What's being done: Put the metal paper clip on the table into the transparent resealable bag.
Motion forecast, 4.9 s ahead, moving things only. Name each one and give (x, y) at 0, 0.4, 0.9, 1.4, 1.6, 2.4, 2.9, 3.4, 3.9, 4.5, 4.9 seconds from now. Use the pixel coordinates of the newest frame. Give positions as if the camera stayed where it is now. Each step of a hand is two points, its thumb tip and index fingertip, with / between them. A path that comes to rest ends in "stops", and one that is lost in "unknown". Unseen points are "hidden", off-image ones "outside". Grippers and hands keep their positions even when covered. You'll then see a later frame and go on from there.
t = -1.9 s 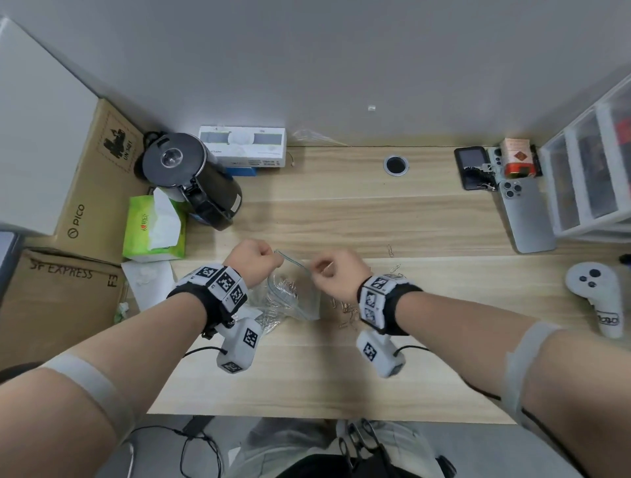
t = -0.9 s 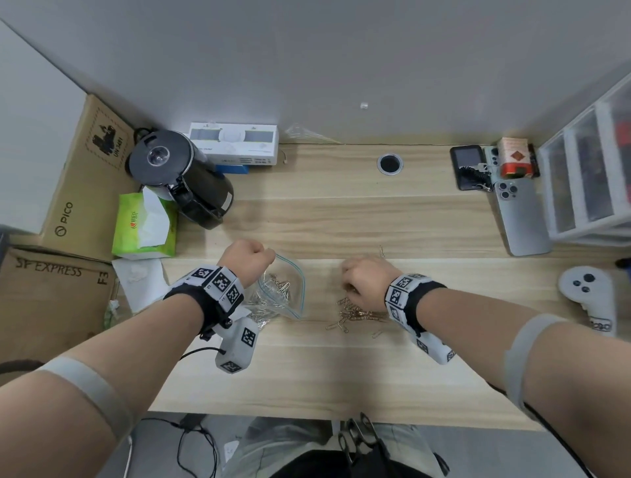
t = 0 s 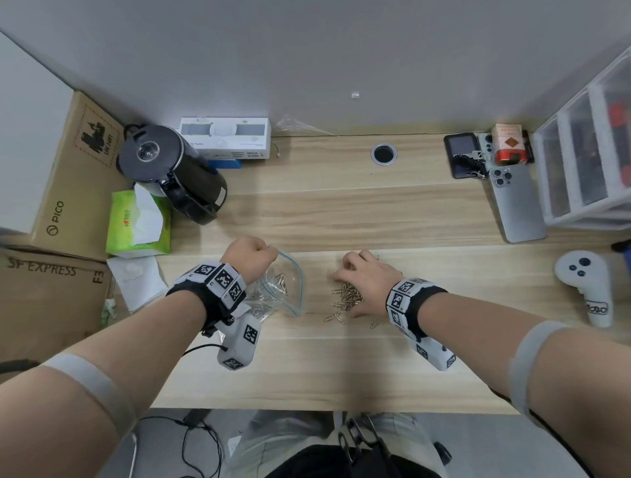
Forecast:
bunch of metal paper clips: (347, 298) (343, 299) (339, 298) (336, 295) (344, 298) (355, 307) (355, 307) (367, 296) (361, 300) (349, 297) (349, 292)
right hand: (346, 320)/(333, 279) (332, 322)/(332, 283) (323, 327)/(321, 284) (331, 300)/(324, 289) (343, 298)/(335, 291) (317, 277)/(310, 274) (320, 272)/(313, 260) (378, 328)/(368, 269) (366, 334)/(353, 269) (343, 320)/(340, 279) (352, 299)/(346, 294)

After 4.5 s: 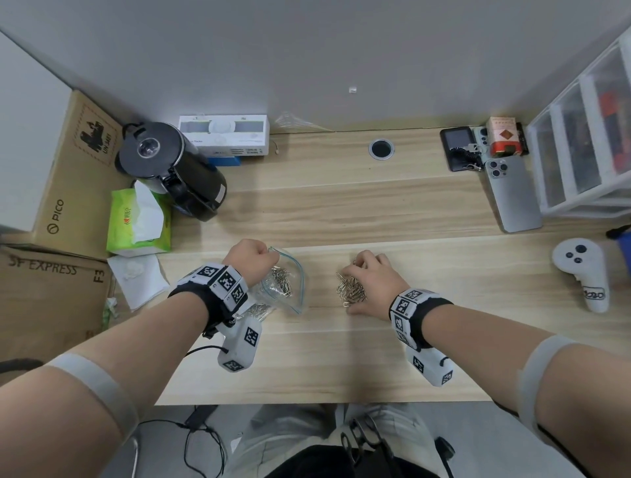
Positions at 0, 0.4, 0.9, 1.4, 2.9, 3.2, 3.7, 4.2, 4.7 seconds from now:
transparent resealable bag: (278, 285) (279, 285) (278, 285) (266, 290) (277, 285) stops
bunch of metal paper clips: (351, 289) (351, 284) (355, 286) (274, 278) (350, 281) (344, 282) (349, 283) (348, 284) (330, 266)
right hand: (345, 312)/(341, 272) (354, 292)/(347, 287) (351, 282)/(348, 279) (279, 287)/(264, 276) (357, 296)/(345, 265) (337, 308)/(334, 266) (352, 289)/(345, 283) (355, 287)/(348, 286) (326, 269)/(321, 267)

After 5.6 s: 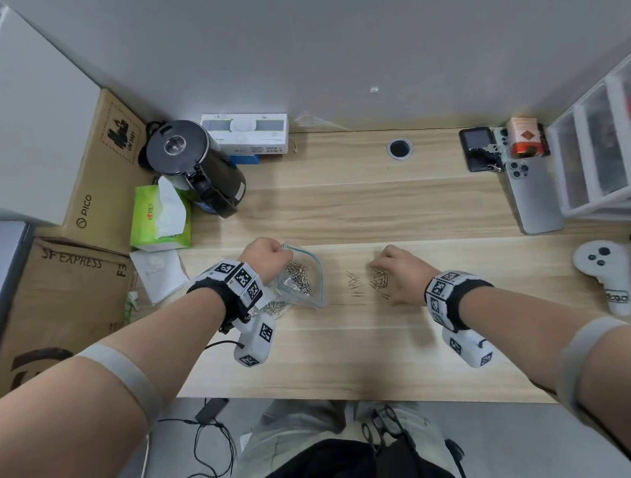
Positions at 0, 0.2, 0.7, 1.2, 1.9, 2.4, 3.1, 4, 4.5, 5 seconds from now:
bunch of metal paper clips: (376, 280) (376, 280) (373, 281) (362, 281) (361, 282) (333, 259) (356, 284) stops
right hand: (389, 301)/(372, 267) (381, 295)/(370, 270) (378, 282)/(371, 278) (378, 283)/(375, 281) (375, 288)/(367, 288) (324, 272)/(321, 270) (404, 254)/(397, 248) (366, 266)/(354, 270) (356, 290)/(347, 284) (366, 284)/(365, 288)

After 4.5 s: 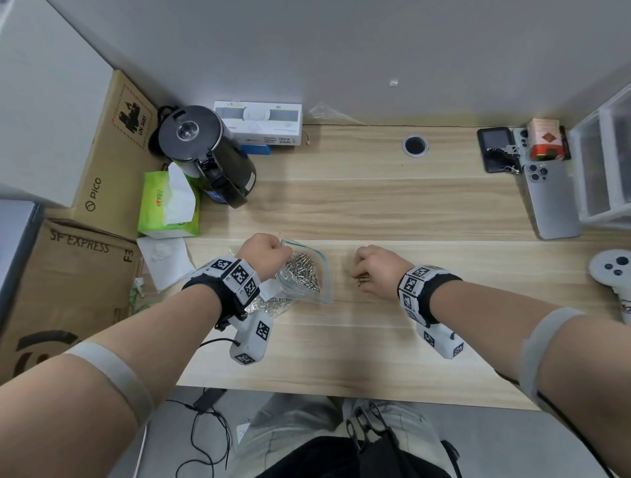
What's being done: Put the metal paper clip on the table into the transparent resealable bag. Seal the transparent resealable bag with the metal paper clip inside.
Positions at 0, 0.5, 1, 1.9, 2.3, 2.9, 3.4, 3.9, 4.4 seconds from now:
transparent resealable bag: (300, 276) (301, 274) (301, 274) (305, 274) (301, 274) (302, 273) (300, 268) (347, 212) (369, 191)
bunch of metal paper clips: (362, 279) (364, 278) (363, 279) (309, 268) (305, 269) (305, 268) (300, 267) (349, 227) (374, 203)
left hand: (286, 251)/(280, 261) (287, 249)/(281, 260) (288, 249)/(282, 259) (292, 246)/(285, 254) (290, 246)/(282, 254) (292, 245)/(284, 250) (302, 234)/(296, 244) (315, 190)/(318, 179) (324, 194)/(317, 170)
right hand: (364, 288)/(355, 281) (375, 282)/(374, 286) (372, 283)/(360, 287) (315, 256)/(319, 250) (367, 268)/(362, 259) (347, 265)/(343, 253) (307, 281)/(318, 282) (380, 199)/(391, 202) (399, 173)/(409, 177)

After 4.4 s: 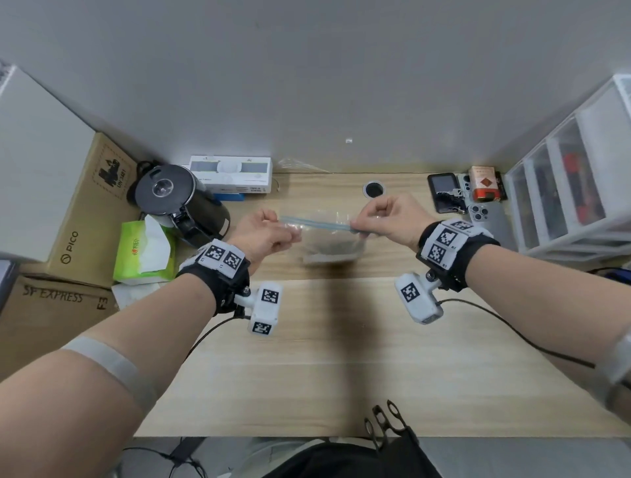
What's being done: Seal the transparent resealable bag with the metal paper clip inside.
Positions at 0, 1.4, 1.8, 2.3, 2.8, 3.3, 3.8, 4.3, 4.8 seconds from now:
transparent resealable bag: (326, 239) (333, 269) (319, 269) (324, 255) (324, 254) (328, 238) (339, 260) (344, 273) (339, 279)
bunch of metal paper clips: (330, 250) (332, 277) (320, 277) (328, 269) (328, 273) (333, 268) (341, 273) (345, 284) (339, 287)
left hand: (287, 242)/(280, 222) (283, 260)/(300, 260) (287, 251)/(311, 236) (282, 245)/(292, 235) (307, 269)/(299, 260) (307, 242)/(306, 248) (317, 262)/(312, 272) (320, 248)/(319, 258) (321, 257)/(319, 263)
right hand: (350, 224)/(358, 227) (356, 325)/(340, 321) (312, 246)/(302, 235) (328, 240)/(338, 198) (347, 250)/(354, 247) (349, 242)/(354, 249) (362, 262)/(369, 278) (364, 245)/(375, 219) (327, 258)/(332, 261)

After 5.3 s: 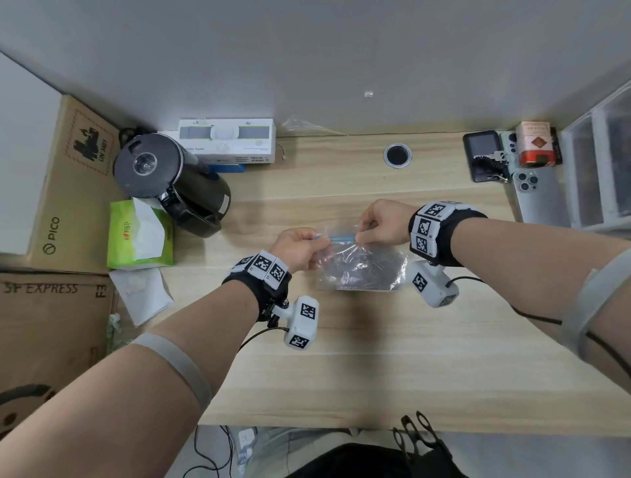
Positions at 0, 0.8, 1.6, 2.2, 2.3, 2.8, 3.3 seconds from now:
transparent resealable bag: (361, 260) (366, 263) (365, 269) (364, 251) (363, 239) (362, 216) (359, 214)
bunch of metal paper clips: (361, 270) (366, 272) (365, 276) (363, 258) (361, 249) (362, 225) (361, 224)
left hand: (329, 240)/(328, 243) (329, 244)/(324, 248) (319, 261)/(331, 261) (336, 244)/(334, 246) (331, 226)/(329, 238) (338, 204)/(331, 216) (330, 215)/(305, 215)
right hand: (354, 241)/(361, 243) (388, 244)/(393, 253) (407, 259)/(399, 241) (389, 252)/(393, 252) (395, 228)/(402, 246) (384, 212)/(396, 210) (399, 214)/(413, 200)

